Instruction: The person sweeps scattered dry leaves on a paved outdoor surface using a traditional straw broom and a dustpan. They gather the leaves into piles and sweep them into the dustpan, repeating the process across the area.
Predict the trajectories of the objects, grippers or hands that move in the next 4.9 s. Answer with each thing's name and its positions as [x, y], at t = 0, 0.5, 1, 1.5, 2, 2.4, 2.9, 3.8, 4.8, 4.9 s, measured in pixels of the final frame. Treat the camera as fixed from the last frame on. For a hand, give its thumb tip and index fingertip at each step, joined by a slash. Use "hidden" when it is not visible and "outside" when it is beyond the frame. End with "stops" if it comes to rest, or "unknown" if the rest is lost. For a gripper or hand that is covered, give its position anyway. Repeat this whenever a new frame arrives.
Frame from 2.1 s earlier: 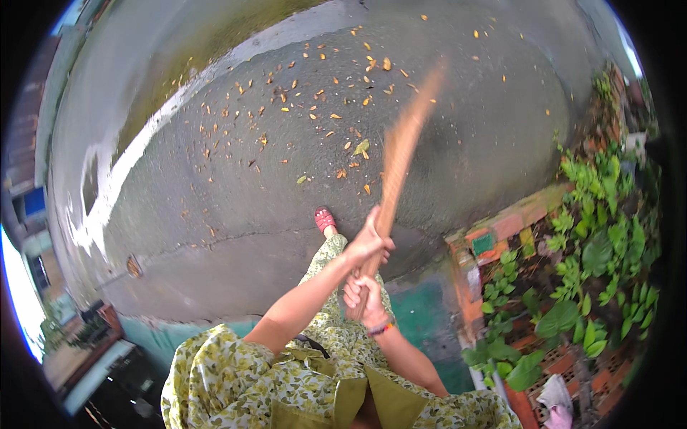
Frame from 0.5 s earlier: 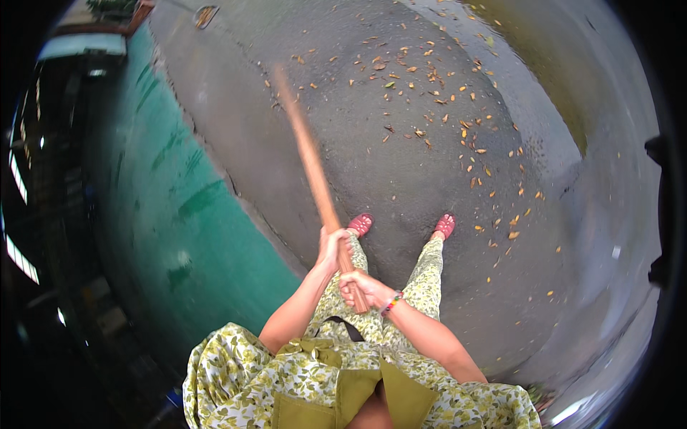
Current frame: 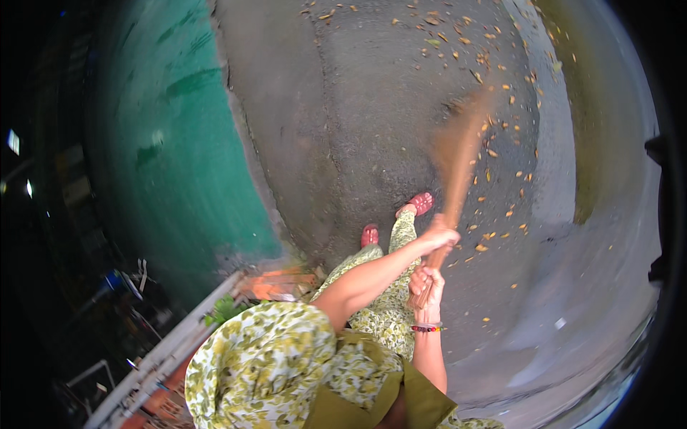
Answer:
straw broom: [456, 188] [364, 163] [260, 186] [264, 105] [282, 94] [402, 16] [308, 76] [286, 22] outside [273, 8]
left hand: [454, 235]/[452, 231] [373, 230]/[367, 204] [287, 183]/[288, 185] [260, 164]/[260, 146] [305, 106]/[296, 108] [390, 63]/[384, 47] [333, 93]/[329, 96] [306, 41]/[294, 44] outside/[287, 8] [295, 5]/[288, 19]
right hand: [427, 261]/[426, 268] [343, 276]/[344, 278] [489, 207]/[490, 208] [397, 148]/[398, 146] [517, 181]/[519, 185] [546, 104]/[545, 107] [545, 161]/[544, 161] [540, 123]/[540, 126] outside [497, 8]/[499, 13]

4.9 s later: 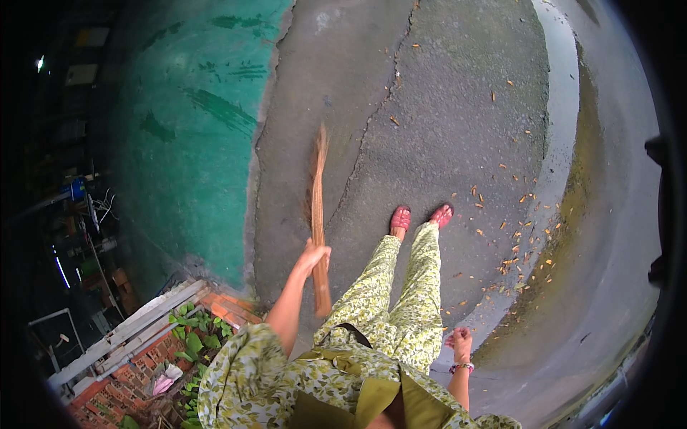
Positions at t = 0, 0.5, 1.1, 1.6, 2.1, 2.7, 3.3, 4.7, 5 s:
straw broom: [318, 218] [370, 214] [385, 213] [284, 289] [358, 207] [350, 179] [401, 160] [444, 114] [386, 92]
left hand: [333, 256]/[323, 241] [359, 273]/[349, 245] [379, 259]/[368, 230] [304, 298]/[305, 302] [358, 243]/[350, 215] [365, 206]/[356, 197] [386, 231]/[370, 194] [417, 145]/[418, 124] [362, 154]/[353, 125]
right hand: [457, 328]/[456, 329] [526, 268]/[524, 267] [503, 287]/[503, 287] [480, 261]/[480, 259] [487, 266]/[488, 264] [499, 304]/[498, 304] [513, 292]/[511, 292] [502, 199]/[501, 197] [529, 193]/[527, 195]

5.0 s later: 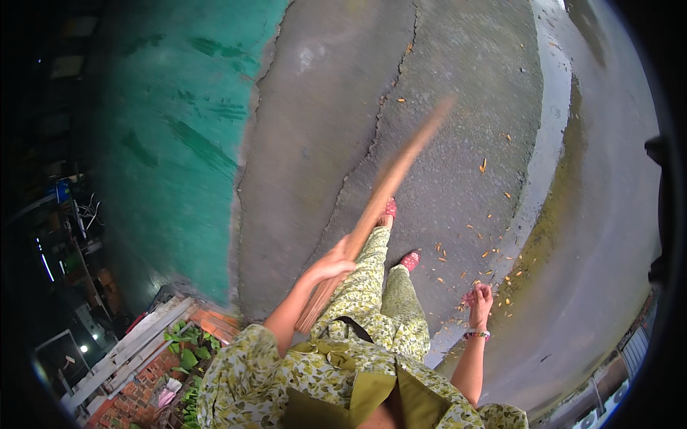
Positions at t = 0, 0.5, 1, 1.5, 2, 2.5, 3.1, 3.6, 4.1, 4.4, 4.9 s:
straw broom: [376, 206] [327, 219] [372, 181] [401, 187] [350, 129] [397, 124] [398, 84] [304, 1] outside [469, 14] outside
left hand: [353, 266]/[346, 232] [311, 265]/[304, 234] [369, 216]/[350, 193] [374, 240]/[372, 197] [362, 175]/[338, 147] [367, 206]/[354, 150] [393, 133]/[372, 96] [278, 52]/[274, 31] [371, 6]/outside [451, 30]/[451, 20] outside
right hand: [476, 287]/[475, 287] [449, 302]/[449, 303] [452, 296]/[452, 294] [462, 288]/[462, 289] [483, 303]/[481, 305] [519, 274]/[517, 276] [483, 297]/[480, 302] [527, 221]/[521, 228] [468, 316]/[463, 324] [511, 213]/[508, 223] [506, 227]/[503, 231]

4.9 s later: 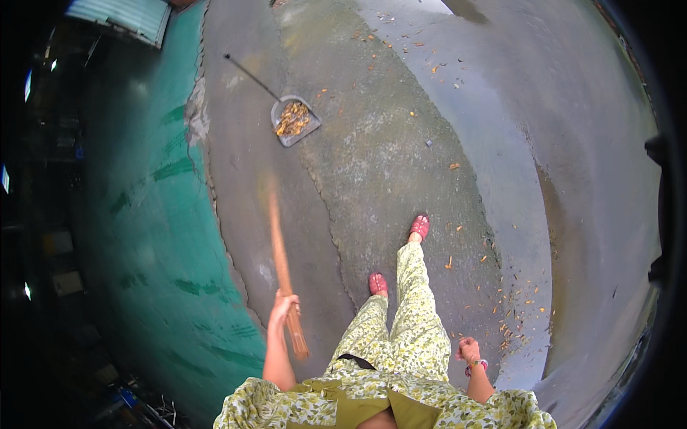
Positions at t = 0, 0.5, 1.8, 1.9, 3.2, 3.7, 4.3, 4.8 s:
straw broom: [282, 268] [448, 189] [239, 176] [237, 178] [226, 156] [288, 133] [310, 94] [343, 109]
grey long-handled dustpan: [294, 119] [294, 119] [294, 119] [294, 119] [338, 104] [404, 110] [449, 153] [426, 162]
left hand: [296, 300]/[290, 290] [456, 221]/[438, 201] [251, 181]/[242, 190] [249, 182]/[241, 191] [227, 180]/[225, 178] [307, 140]/[290, 147] [313, 120]/[306, 113] [359, 122]/[342, 120]
right hand: [460, 339]/[460, 340] [500, 270]/[499, 271] [234, 62]/[235, 55] [234, 63]/[233, 58] [310, 16]/[315, 14] [446, 28]/[455, 33] [520, 123]/[524, 135] [508, 136]/[510, 151]

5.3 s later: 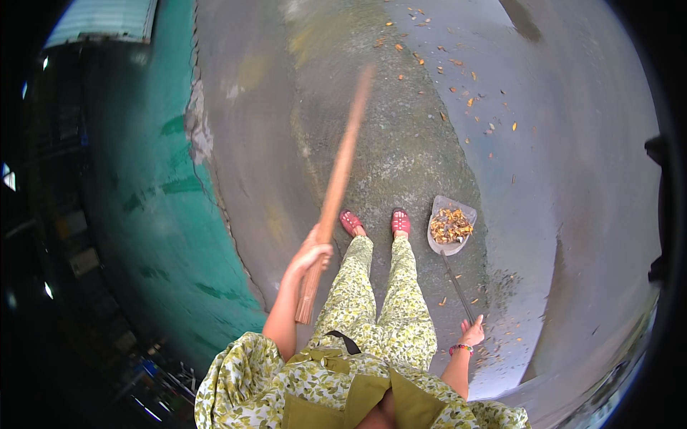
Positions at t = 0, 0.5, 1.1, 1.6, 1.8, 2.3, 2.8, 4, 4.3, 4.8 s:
straw broom: [336, 191] [383, 192] [336, 130] [303, 140] [408, 120] [283, 39] [452, 44] outside outside outside
grey long-handled dustpan: [451, 225] [450, 230] [454, 235] [459, 240] stops
left hand: [331, 250]/[323, 223] [400, 226]/[391, 219] [315, 187]/[316, 158] [323, 161]/[314, 160] [401, 152]/[398, 136] [302, 81]/[293, 77] [461, 81]/[446, 76] outside outside outside
right hand: [482, 314]/[476, 320] [470, 318]/[461, 323] [485, 321]/[473, 331] [509, 309]/[513, 307] [446, 192]/[441, 195] [271, 110]/[271, 114] [435, 57]/[434, 60] outside outside outside

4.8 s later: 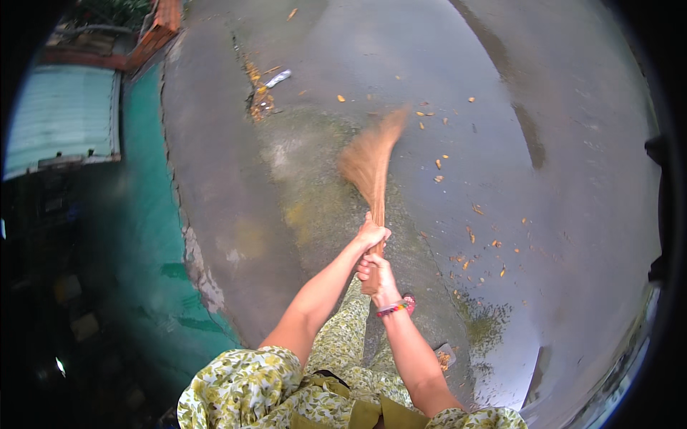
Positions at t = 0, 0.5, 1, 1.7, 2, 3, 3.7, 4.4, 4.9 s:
straw broom: [377, 198] [418, 267] [431, 378] [285, 424] [299, 414] outside outside outside outside
left hand: [382, 234]/[374, 214] [406, 296]/[401, 299] [405, 370]/[404, 357] [447, 352]/[447, 346] [491, 374]/[495, 369] outside outside outside outside
right hand: [366, 256]/[366, 254] [392, 320]/[389, 324] [374, 404]/[372, 404] [297, 411]/[294, 411] [303, 414]/[300, 414] outside outside outside outside

